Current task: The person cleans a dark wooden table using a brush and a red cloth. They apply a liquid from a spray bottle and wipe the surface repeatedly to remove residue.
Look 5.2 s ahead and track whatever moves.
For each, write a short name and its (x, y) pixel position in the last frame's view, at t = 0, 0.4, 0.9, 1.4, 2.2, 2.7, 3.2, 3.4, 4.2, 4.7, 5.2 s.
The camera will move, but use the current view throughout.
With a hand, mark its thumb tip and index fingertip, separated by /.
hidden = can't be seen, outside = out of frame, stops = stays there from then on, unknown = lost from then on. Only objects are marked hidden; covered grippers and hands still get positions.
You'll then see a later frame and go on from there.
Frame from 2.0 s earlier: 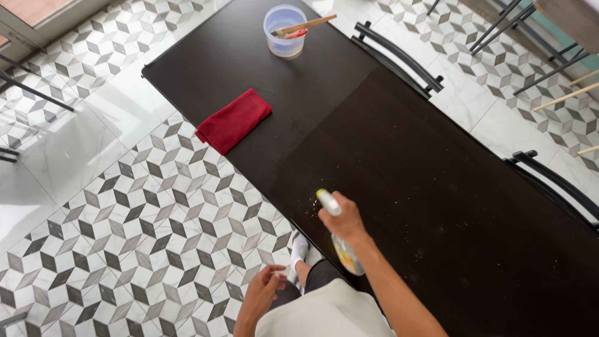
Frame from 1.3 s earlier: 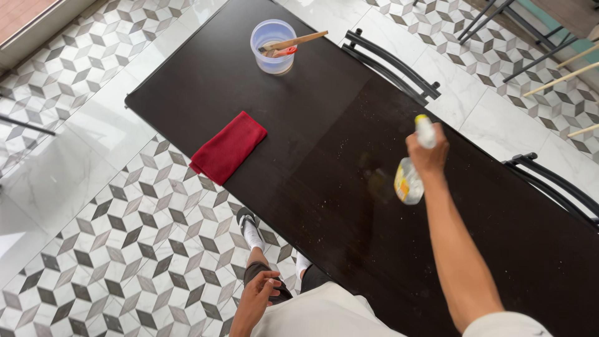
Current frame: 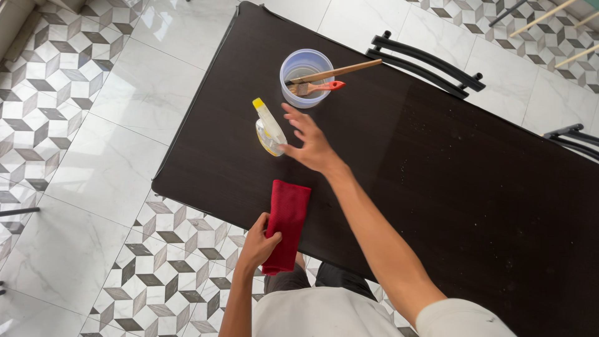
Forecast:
folded red cloth: (287, 225) (314, 239) (405, 271) (377, 242) (374, 243) (390, 208) (433, 135) (439, 128) (390, 237) (364, 284) (402, 191)
left hand: (278, 235)/(276, 226) (303, 256)/(300, 225) (345, 267)/(351, 248) (327, 275)/(333, 260) (372, 239)/(383, 220) (389, 204)/(401, 186) (433, 134)/(449, 115) (441, 123)/(457, 105) (392, 236)/(400, 215) (366, 283)/(375, 260) (406, 189)/(417, 170)
right hand: (280, 149)/(285, 110) (370, 230)/(351, 223) (426, 272)/(412, 256) (351, 262)/(365, 232) (374, 244)/(386, 225) (390, 209)/(402, 190) (435, 138)/(449, 121) (443, 129)/(457, 110) (390, 240)/(402, 218) (365, 284)/(376, 263) (404, 193)/(416, 175)

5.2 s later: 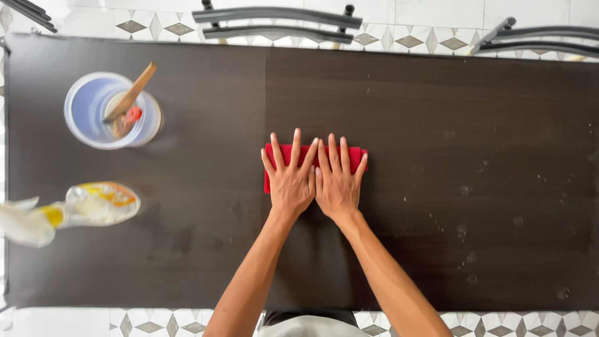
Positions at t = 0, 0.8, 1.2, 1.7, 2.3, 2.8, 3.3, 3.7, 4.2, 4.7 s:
folded red cloth: (314, 168) (316, 110) (303, 230) (301, 289) (322, 296) (408, 150) (396, 210) (348, 141) (383, 94) (440, 124)
left hand: (314, 165)/(316, 138) (315, 109)/(315, 80) (304, 229)/(302, 203) (300, 293)/(299, 268) (227, 242)/(220, 217) (261, 223)/(256, 198) (254, 232)/(246, 207) (267, 270)/(255, 245) (265, 284)/(252, 261) (274, 298)/(264, 275)
right hand: (317, 169)/(322, 142) (318, 114)/(321, 84) (307, 231)/(309, 203) (307, 294)/(306, 266) (300, 310)/(293, 279) (384, 147)/(402, 115) (373, 221)/(369, 190) (324, 162)/(318, 133) (352, 105)/(353, 73) (413, 124)/(422, 93)

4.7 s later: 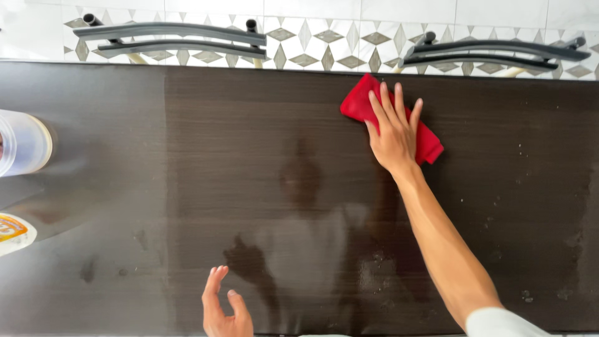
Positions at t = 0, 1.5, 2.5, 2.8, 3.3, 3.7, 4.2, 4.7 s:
folded red cloth: (391, 122) (391, 266) (418, 321) (544, 273) (511, 292) (452, 212) (509, 128) (475, 162)
left hand: (229, 292)/(218, 270) outside outside/(337, 335) outside/(377, 336) outside (405, 325)/(409, 325) (393, 278)/(399, 285) (362, 263)/(371, 268)
right hand: (367, 123)/(371, 92) (367, 268)/(364, 249) (413, 326)/(396, 314) (519, 266)/(533, 243) (492, 291)/(482, 274) (433, 221)/(427, 201) (483, 123)/(494, 98) (458, 166)/(458, 138)

